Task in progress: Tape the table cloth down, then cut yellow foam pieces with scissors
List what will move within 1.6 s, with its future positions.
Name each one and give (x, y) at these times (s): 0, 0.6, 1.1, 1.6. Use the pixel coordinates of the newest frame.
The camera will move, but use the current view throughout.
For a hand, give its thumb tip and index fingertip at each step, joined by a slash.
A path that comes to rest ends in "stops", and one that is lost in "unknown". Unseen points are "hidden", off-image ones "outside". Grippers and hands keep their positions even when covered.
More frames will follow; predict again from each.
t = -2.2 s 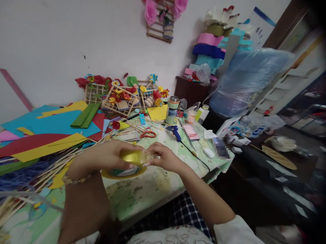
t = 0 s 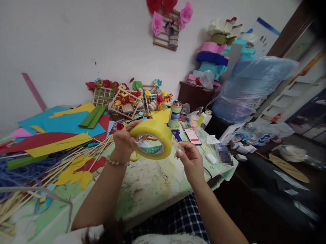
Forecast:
yellowish roll of clear tape: (151, 139) (151, 136) (180, 143) (218, 132)
left hand: (133, 136)/(141, 124) (133, 137)/(132, 138) (164, 143)/(169, 134) (141, 127)/(143, 125)
right hand: (178, 150)/(180, 145) (184, 153)/(178, 143) (182, 159)/(181, 149) (216, 139)/(218, 136)

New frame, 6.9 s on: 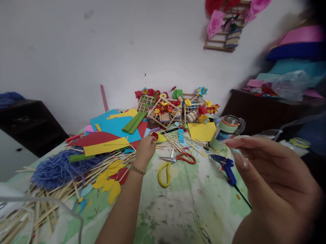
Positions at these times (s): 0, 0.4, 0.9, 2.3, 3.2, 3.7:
left hand: (153, 142)/(157, 140) (155, 152)/(158, 149) (153, 149)/(153, 150) (184, 140)/(185, 143) (184, 145)/(183, 148) (186, 147)/(186, 152)

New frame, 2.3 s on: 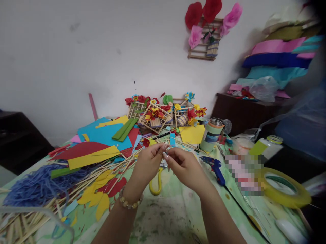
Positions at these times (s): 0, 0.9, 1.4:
left hand: (168, 145)/(171, 147) (167, 149)/(168, 153) (170, 151)/(171, 156)
right hand: (165, 156)/(165, 163) (174, 153)/(171, 160) (172, 156)/(167, 151)

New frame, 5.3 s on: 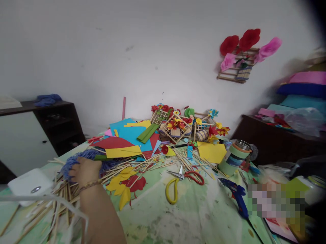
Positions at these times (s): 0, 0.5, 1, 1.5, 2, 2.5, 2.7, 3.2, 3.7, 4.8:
bundle of blue-purple yarn: (87, 163) (101, 147) (197, 161) (214, 160) (210, 168) (184, 161) (177, 158) (173, 157) (173, 156) (125, 140)
light blue paper flower: hidden hidden hidden hidden (231, 162) (209, 158) (202, 157) (200, 150) (211, 159) hidden
small red paper flower: hidden hidden hidden hidden (175, 198) (169, 203) stops
long yellow foam strip: (123, 152) (130, 151) (140, 150) (144, 159) stops
red foam sheet: (113, 143) (117, 145) (122, 147) (119, 154) stops
green paper strip: (103, 158) (122, 142) (91, 154) stops
left hand: (103, 159)/(83, 158) (107, 138)/(102, 136) (189, 163)/(195, 162) (219, 192)/(225, 184) (190, 158)/(192, 158) unknown

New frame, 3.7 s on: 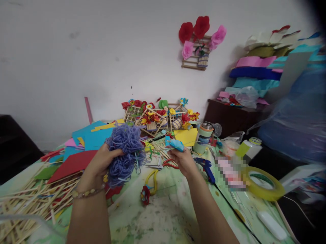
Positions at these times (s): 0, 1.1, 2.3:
bundle of blue-purple yarn: (125, 152) (71, 149) (127, 148)
light blue paper flower: (176, 144) hidden (178, 136)
left hand: (127, 150)/(123, 141) (79, 148)/(70, 140) (129, 146)/(126, 137)
right hand: (170, 148)/(171, 146) (169, 133)/(168, 135) (158, 161)/(157, 160)

